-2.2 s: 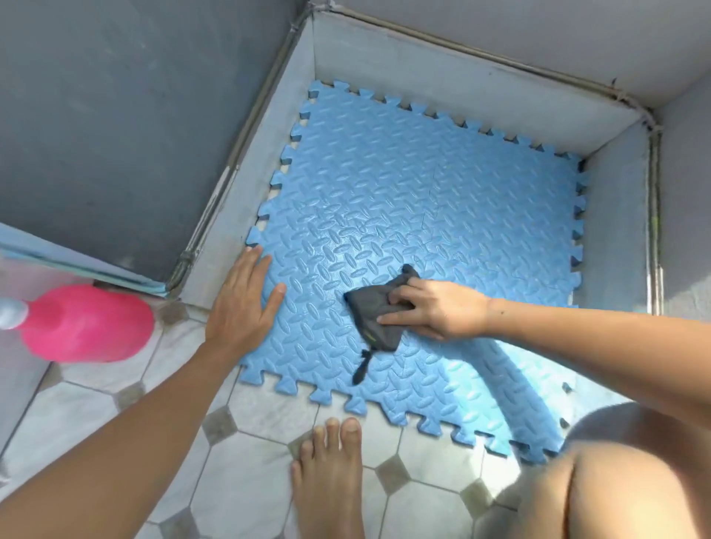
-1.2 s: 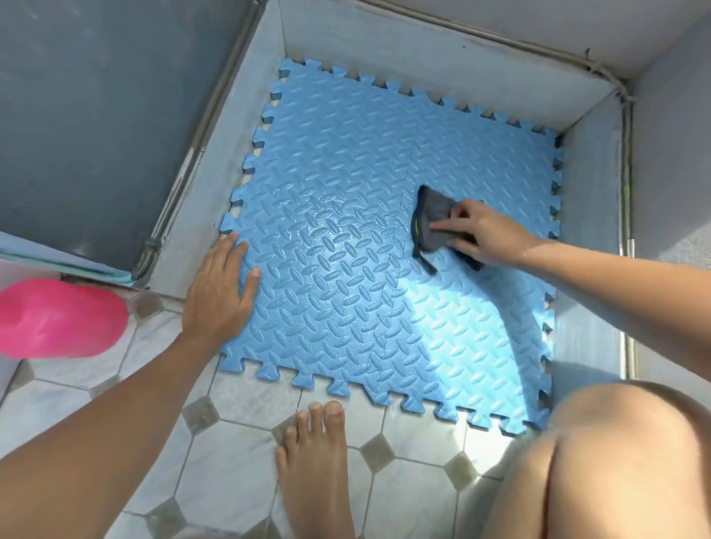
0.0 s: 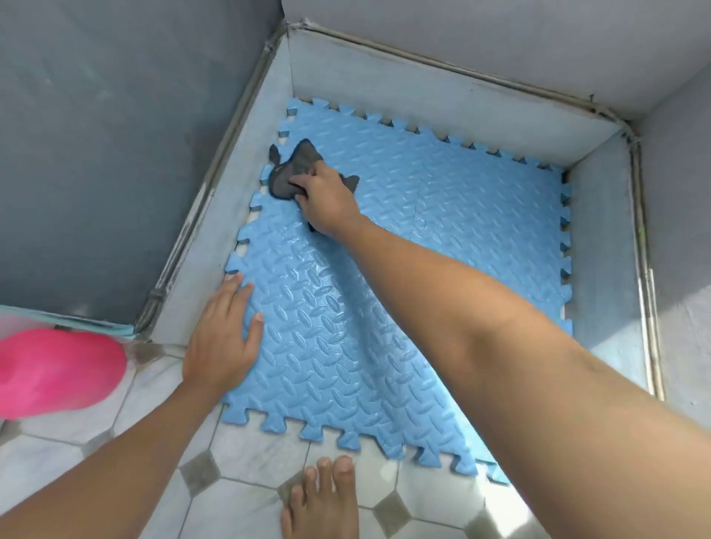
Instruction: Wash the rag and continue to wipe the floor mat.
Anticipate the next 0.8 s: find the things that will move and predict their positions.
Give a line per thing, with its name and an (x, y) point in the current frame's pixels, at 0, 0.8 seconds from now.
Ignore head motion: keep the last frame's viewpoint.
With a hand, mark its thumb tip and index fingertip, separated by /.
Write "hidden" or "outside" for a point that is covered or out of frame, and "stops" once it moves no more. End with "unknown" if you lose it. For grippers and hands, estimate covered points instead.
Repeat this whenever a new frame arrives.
dark gray rag: (298, 173) (322, 217)
right hand: (300, 199)/(294, 184) (329, 248)/(320, 232)

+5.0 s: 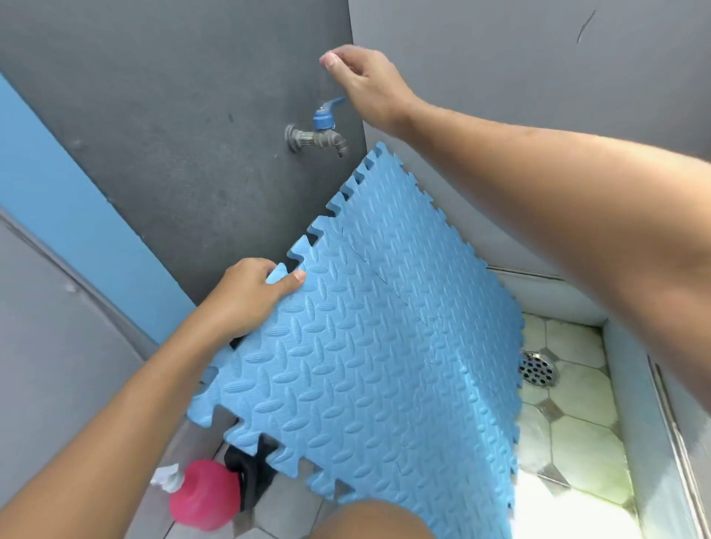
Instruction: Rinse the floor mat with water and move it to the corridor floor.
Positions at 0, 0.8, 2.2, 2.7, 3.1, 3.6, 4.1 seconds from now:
blue foam floor mat: (394, 345) (369, 343) (358, 322) (353, 317) (362, 316) (373, 330) (372, 336)
left hand: (305, 270)/(267, 289) (295, 248)/(268, 272) (291, 241)/(287, 275) (290, 242)/(272, 276) (290, 243)/(284, 276) (290, 243)/(274, 282) (291, 242)/(288, 275)
right hand: (331, 62)/(330, 86) (327, 85)/(347, 114) (362, 221)/(375, 208) (433, 265)/(440, 274) (336, 331)/(364, 299) (470, 310)/(466, 323) (376, 98)/(364, 123)

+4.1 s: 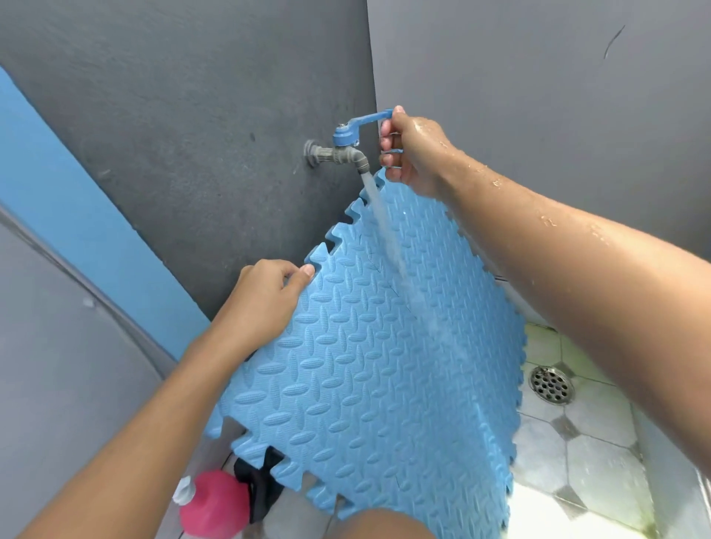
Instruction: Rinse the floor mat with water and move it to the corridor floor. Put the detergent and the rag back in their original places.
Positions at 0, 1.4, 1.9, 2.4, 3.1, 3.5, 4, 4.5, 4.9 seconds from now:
blue foam floor mat: (394, 361) (439, 357) outside hidden outside outside outside stops
blue tap handle: (358, 126) (363, 111) stops
right hand: (398, 113)/(386, 139) outside unknown

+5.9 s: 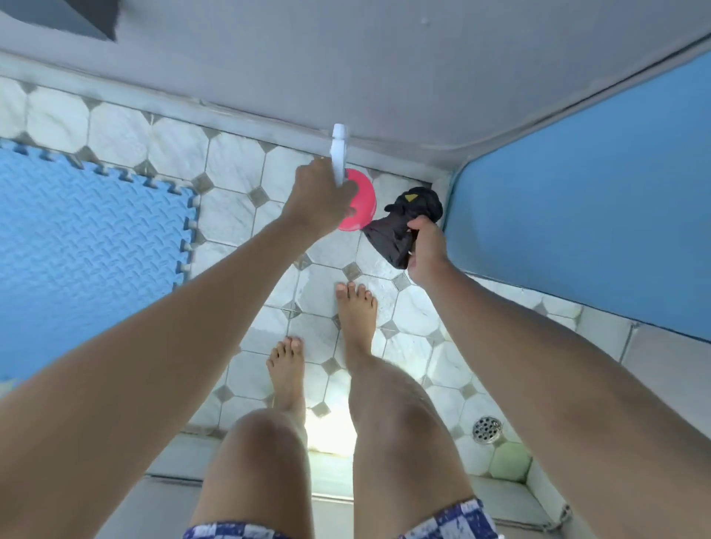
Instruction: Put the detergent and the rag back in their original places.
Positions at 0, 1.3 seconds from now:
dark gray rag: (402, 226) outside

